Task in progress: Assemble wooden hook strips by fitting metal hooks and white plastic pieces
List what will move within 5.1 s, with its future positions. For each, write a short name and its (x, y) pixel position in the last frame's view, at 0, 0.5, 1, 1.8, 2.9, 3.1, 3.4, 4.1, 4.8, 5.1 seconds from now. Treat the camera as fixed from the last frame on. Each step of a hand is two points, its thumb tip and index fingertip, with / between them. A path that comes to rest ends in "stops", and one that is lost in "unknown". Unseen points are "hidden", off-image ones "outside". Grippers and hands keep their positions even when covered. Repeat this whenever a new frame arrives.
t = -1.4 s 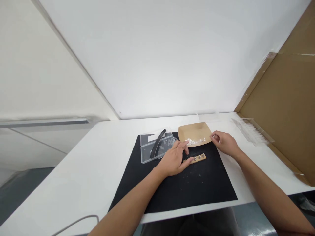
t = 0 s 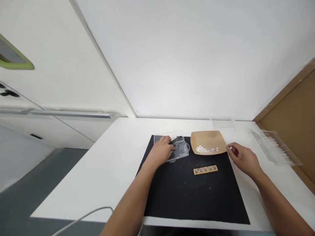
black curved nail file: (173, 142) (173, 142) (168, 148) (168, 148) (168, 148) (168, 148) (168, 148) (168, 148) (172, 141) (174, 142)
small translucent white nail tip: (229, 147) (229, 148) (214, 155) (216, 155) (212, 154) (201, 154) (199, 153) (199, 155) (212, 146) (213, 145)
left hand: (171, 151)/(174, 151) (172, 148)/(172, 151) (197, 153)/(197, 153) (195, 152)/(196, 152) (202, 155)/(201, 153) (202, 155)/(201, 154) (200, 155)/(200, 154) (202, 157)/(200, 157) (173, 144)/(169, 143) (173, 144)/(171, 144)
right hand: (228, 148)/(228, 150) (228, 148)/(228, 150) (217, 159)/(213, 155) (218, 156)/(215, 156) (214, 156)/(211, 151) (205, 158)/(201, 155) (204, 155)/(199, 154) (203, 156)/(201, 158) (212, 144)/(213, 147) (213, 143)/(214, 147)

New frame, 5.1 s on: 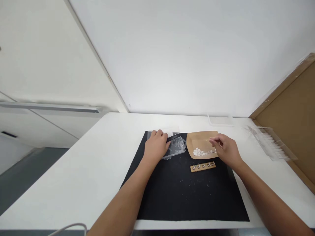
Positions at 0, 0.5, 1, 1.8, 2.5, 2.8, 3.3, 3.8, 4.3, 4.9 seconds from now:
black curved nail file: (170, 138) (197, 144) (197, 147) (196, 147) stops
small translucent white nail tip: (211, 141) (207, 144) (205, 142) (206, 141) (205, 142) (206, 142) (203, 143) (199, 146) (200, 144) (198, 145)
left hand: (169, 141)/(166, 141) (195, 148)/(196, 142) (196, 149)/(197, 145) stops
right hand: (211, 139)/(212, 143) (209, 146)/(208, 148) (207, 144)/(207, 146) (208, 143)/(208, 144) (206, 143)/(208, 147) (208, 143)/(209, 146) (205, 143)/(207, 148) (203, 144)/(205, 149) stops

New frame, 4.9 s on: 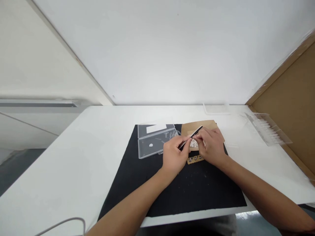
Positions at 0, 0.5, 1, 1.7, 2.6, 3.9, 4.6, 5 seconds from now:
black curved nail file: (189, 138) (188, 137) (188, 137) (189, 136) (192, 134) (171, 128) stops
small translucent white nail tip: (193, 136) (191, 136) (193, 135) (196, 133) (209, 129) (194, 141) (196, 142) (195, 144)
left hand: (190, 138)/(193, 138) (189, 138)/(191, 138) (189, 138)/(191, 139) (191, 138)/(193, 139) (191, 139)/(195, 138) (184, 136)/(182, 137) (196, 144)/(192, 139) (196, 146)/(188, 137)
right hand: (196, 133)/(200, 139) (196, 132)/(199, 139) (196, 131)/(199, 137) (199, 132)/(202, 138) (210, 128)/(212, 134) (196, 142)/(200, 146) (196, 142)/(202, 148) (193, 145)/(197, 138)

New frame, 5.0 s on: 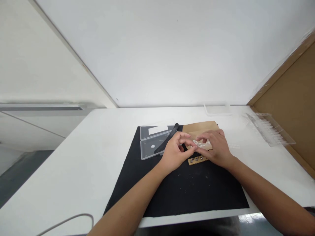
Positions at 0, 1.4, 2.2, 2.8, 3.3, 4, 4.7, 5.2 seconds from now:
left hand: (197, 147)/(189, 138) (181, 138)/(179, 138) (182, 139)/(181, 139) (182, 139)/(181, 140) (182, 139)/(181, 140) (175, 134)/(174, 136) (167, 139)/(164, 143) (169, 143)/(168, 142)
right hand: (194, 146)/(198, 140) (190, 165)/(191, 155) (189, 166)/(191, 156) (189, 165)/(191, 156) (190, 165)/(191, 156) (190, 160)/(193, 159) (190, 161)/(196, 161) (190, 160)/(195, 160)

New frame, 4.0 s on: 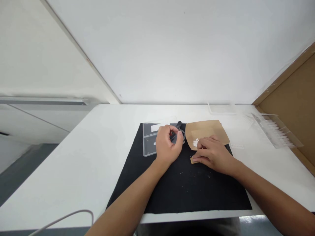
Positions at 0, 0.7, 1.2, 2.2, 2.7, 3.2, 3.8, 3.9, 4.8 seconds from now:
black curved nail file: (174, 134) (171, 135) (171, 134) (164, 123) (165, 121) (167, 129) (168, 129) (168, 128) (165, 126)
left hand: (178, 132)/(178, 133) (169, 136)/(167, 141) (172, 141)/(171, 140) (161, 128)/(160, 126) (163, 131)/(171, 129) (167, 141)/(165, 142) (174, 143)/(166, 145) (173, 143)/(166, 146) (164, 139)/(165, 140)
right hand: (193, 159)/(196, 158) (192, 159)/(198, 159) (193, 159)/(198, 159) (196, 155)/(201, 156) stops

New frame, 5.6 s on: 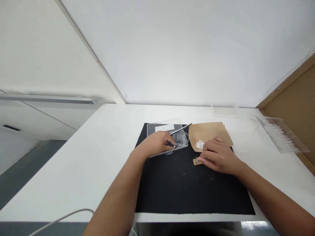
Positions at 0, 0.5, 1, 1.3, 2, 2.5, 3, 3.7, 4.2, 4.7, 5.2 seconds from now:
black curved nail file: (174, 132) (174, 132) (177, 121) (190, 127) (192, 131) (180, 125) (177, 131) (180, 134) (172, 126) stops
left hand: (173, 148)/(177, 146) (173, 147)/(174, 149) (184, 136)/(183, 140) (198, 147)/(197, 151) (201, 151)/(198, 155) (186, 138)/(186, 138) (179, 144)/(171, 146) (178, 149)/(176, 151) (173, 139)/(172, 139) (174, 139)/(173, 135) (171, 136)/(170, 138)
right hand: (200, 157)/(205, 159) (199, 157)/(205, 159) (202, 149)/(203, 149) (200, 150)/(202, 147) (203, 149)/(204, 153) (208, 139)/(211, 143) (211, 136)/(212, 139) (210, 139)/(211, 140) (210, 140)/(211, 141) stops

